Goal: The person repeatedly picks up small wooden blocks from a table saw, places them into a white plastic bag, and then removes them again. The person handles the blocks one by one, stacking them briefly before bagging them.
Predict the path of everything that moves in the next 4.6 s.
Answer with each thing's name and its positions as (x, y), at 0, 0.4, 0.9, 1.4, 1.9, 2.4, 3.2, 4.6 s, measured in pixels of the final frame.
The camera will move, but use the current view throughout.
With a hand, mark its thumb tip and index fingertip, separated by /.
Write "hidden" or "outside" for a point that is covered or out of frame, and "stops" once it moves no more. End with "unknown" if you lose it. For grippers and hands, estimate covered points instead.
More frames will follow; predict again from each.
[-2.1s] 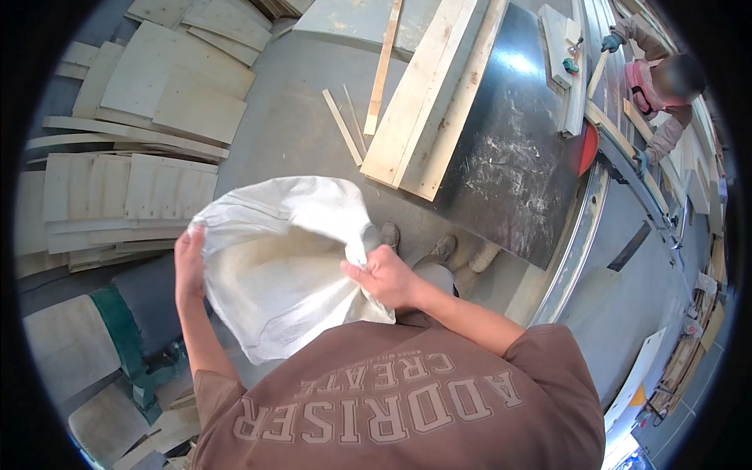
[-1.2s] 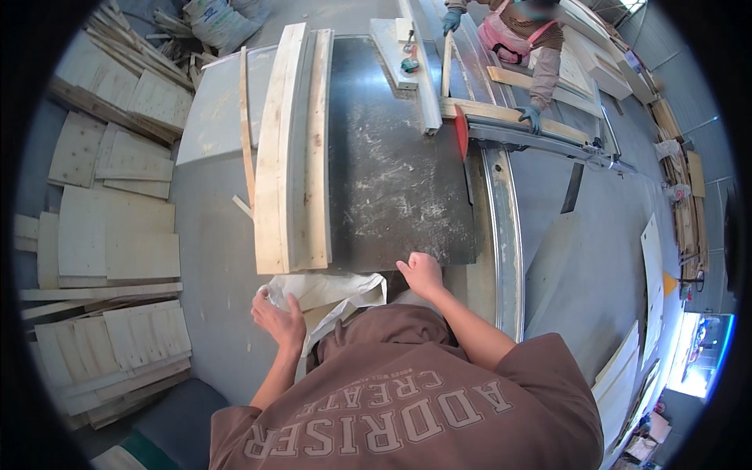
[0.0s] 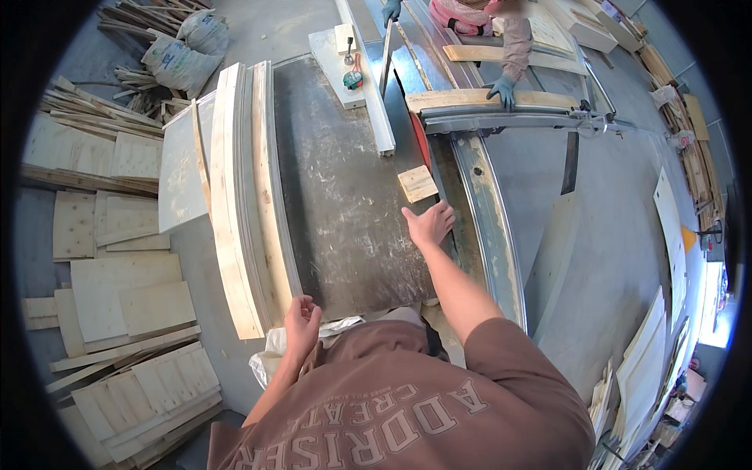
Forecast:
small wooden block: (417, 183) (413, 195) (354, 271) (354, 273) (356, 275) (384, 255) stops
left hand: (317, 308)/(311, 300) (312, 312)/(305, 304) (341, 247)/(380, 258) (350, 266)/(377, 256) (360, 263)/(377, 254) (342, 270)/(328, 263) (326, 281)/(327, 279) (320, 288)/(322, 286)
right hand: (409, 211)/(441, 203) (409, 215)/(435, 202) (365, 301)/(380, 257) (363, 298)/(370, 244) (362, 296)/(362, 248) (394, 267)/(387, 242) (399, 265)/(401, 267) (393, 235)/(398, 230)

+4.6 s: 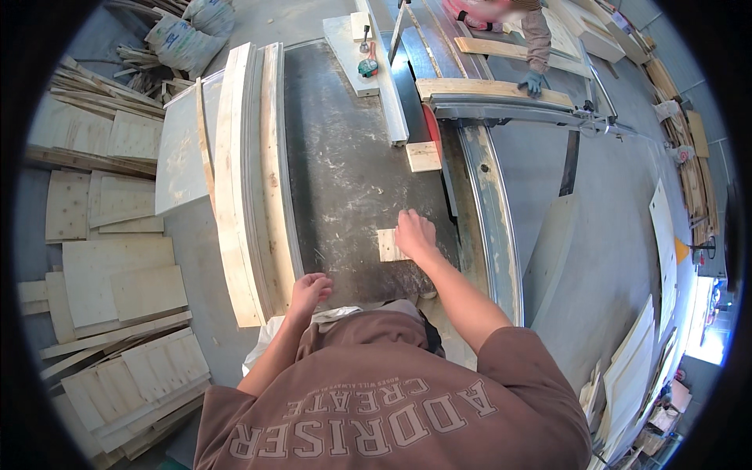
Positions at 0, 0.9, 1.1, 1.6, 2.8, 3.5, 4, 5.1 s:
small wooden block: (423, 156) (421, 167) (400, 197) (391, 244) (397, 246) (395, 244) (395, 244) hidden
small wooden block: hidden hidden hidden hidden hidden (423, 164) (421, 156) (387, 245)
left hand: (324, 277)/(326, 275) (321, 291)/(322, 289) (325, 284)/(325, 281) (373, 265)/(370, 256) (383, 256)/(389, 234) (347, 271)/(324, 242) (334, 293)/(311, 269) (364, 285)/(351, 261)
right hand: (400, 226)/(405, 221) (418, 177)/(409, 161) (409, 204)/(399, 186) (394, 245)/(410, 228) (412, 256)/(405, 234) (414, 235)/(416, 226) (420, 175)/(418, 148) (400, 261)/(391, 226)

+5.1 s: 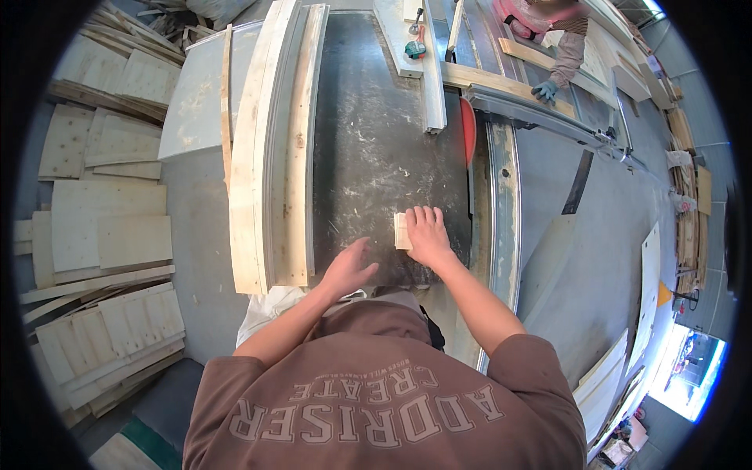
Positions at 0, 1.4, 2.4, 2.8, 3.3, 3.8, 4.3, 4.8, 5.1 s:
small wooden block: hidden hidden hidden (454, 149) (455, 148) (417, 215) (408, 228) (416, 230) (414, 231)
left hand: (376, 267)/(366, 239) (393, 245)/(408, 211) (357, 262)/(341, 229) (351, 263)/(337, 231) (340, 277)/(321, 247) (370, 258)/(355, 229) (408, 254)/(398, 230) stops
right hand: (413, 248)/(412, 212) (429, 247)/(425, 211) (414, 239)/(430, 210) (440, 209)/(440, 196) (445, 160)/(446, 131) (428, 239)/(428, 203) (414, 245)/(413, 213) (413, 235)/(428, 230) (412, 234)/(428, 228)

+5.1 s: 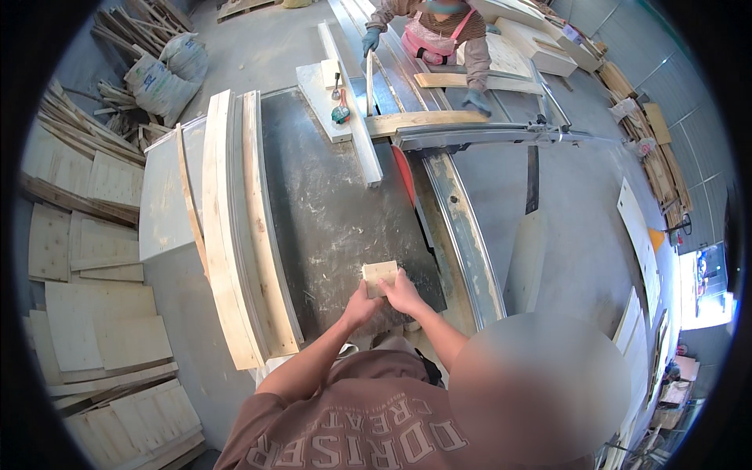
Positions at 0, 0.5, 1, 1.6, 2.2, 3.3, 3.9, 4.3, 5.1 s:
small wooden block: hidden hidden hidden hidden (397, 204) (373, 277) (382, 277) (382, 278) (340, 295)
left hand: (381, 298)/(368, 280) (377, 299)/(367, 281) (373, 303)/(367, 260) (374, 297)/(367, 258) (334, 316)/(306, 291) (374, 293)/(366, 276) (382, 290)/(377, 276) (385, 291)/(379, 280) (342, 307)/(340, 302)
right hand: (379, 282)/(394, 272) (376, 285)/(400, 266) (395, 289)/(387, 258) (392, 292)/(383, 261) (397, 256)/(398, 247) (382, 291)/(376, 251) (394, 265)/(385, 269) (392, 267)/(381, 275) (339, 297)/(341, 295)

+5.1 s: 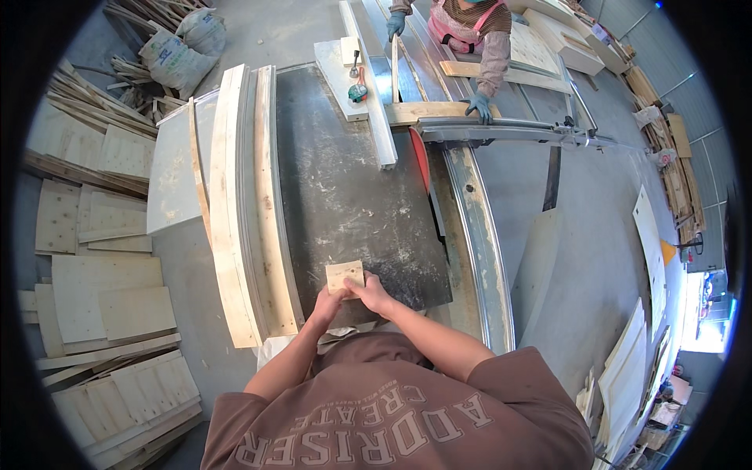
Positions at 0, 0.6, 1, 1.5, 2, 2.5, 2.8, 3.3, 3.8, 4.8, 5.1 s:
small wooden block: hidden hidden hidden hidden (413, 188) (414, 184) (379, 208) (333, 273) (344, 282) (347, 274) (349, 273)
left hand: (346, 291)/(345, 286) (345, 291)/(346, 285) (345, 291)/(345, 285) (346, 291)/(346, 286) (346, 293)/(345, 286) (351, 298)/(347, 286) (352, 297)/(346, 285) (337, 275)/(342, 267) (335, 283)/(337, 274) (340, 272)/(344, 272) (343, 268)/(345, 269)
right hand: (345, 280)/(347, 278) (345, 280)/(347, 277) (344, 280)/(346, 277) (344, 280)/(346, 277) (366, 268)/(377, 260) (408, 191)/(403, 173) (392, 227)/(384, 189) (343, 297)/(334, 262) (413, 326)/(411, 329) (420, 330)/(421, 339) (390, 285)/(398, 288)

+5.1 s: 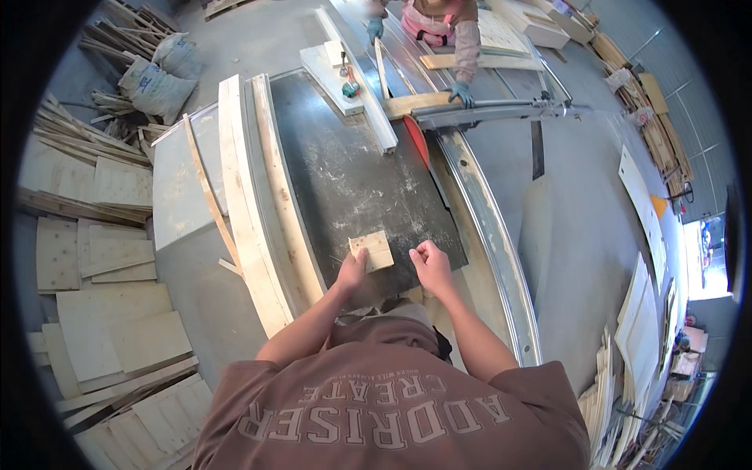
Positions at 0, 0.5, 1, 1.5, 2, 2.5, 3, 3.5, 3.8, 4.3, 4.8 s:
small wooden block: hidden hidden hidden (413, 147) (415, 160) (387, 192) (372, 250) (371, 253) (358, 255) (389, 264) (411, 319)
left hand: (364, 249)/(364, 253) (366, 252)/(366, 257) (363, 251)/(366, 261) (363, 254)/(364, 260) (364, 258)/(363, 260) (363, 258)/(365, 258) (353, 251)/(363, 248) (369, 252)/(365, 249) (353, 254)/(359, 253) (391, 270)/(367, 252) (396, 320)/(375, 300)
right hand: (414, 253)/(421, 256) (403, 239)/(410, 239) (405, 227)/(411, 225) (405, 225)/(411, 222) (411, 182)/(407, 168) (403, 217)/(394, 186) (374, 248)/(381, 220) (387, 229)/(374, 248) (381, 242)/(376, 244) (399, 231)/(377, 242) (401, 292)/(390, 292)

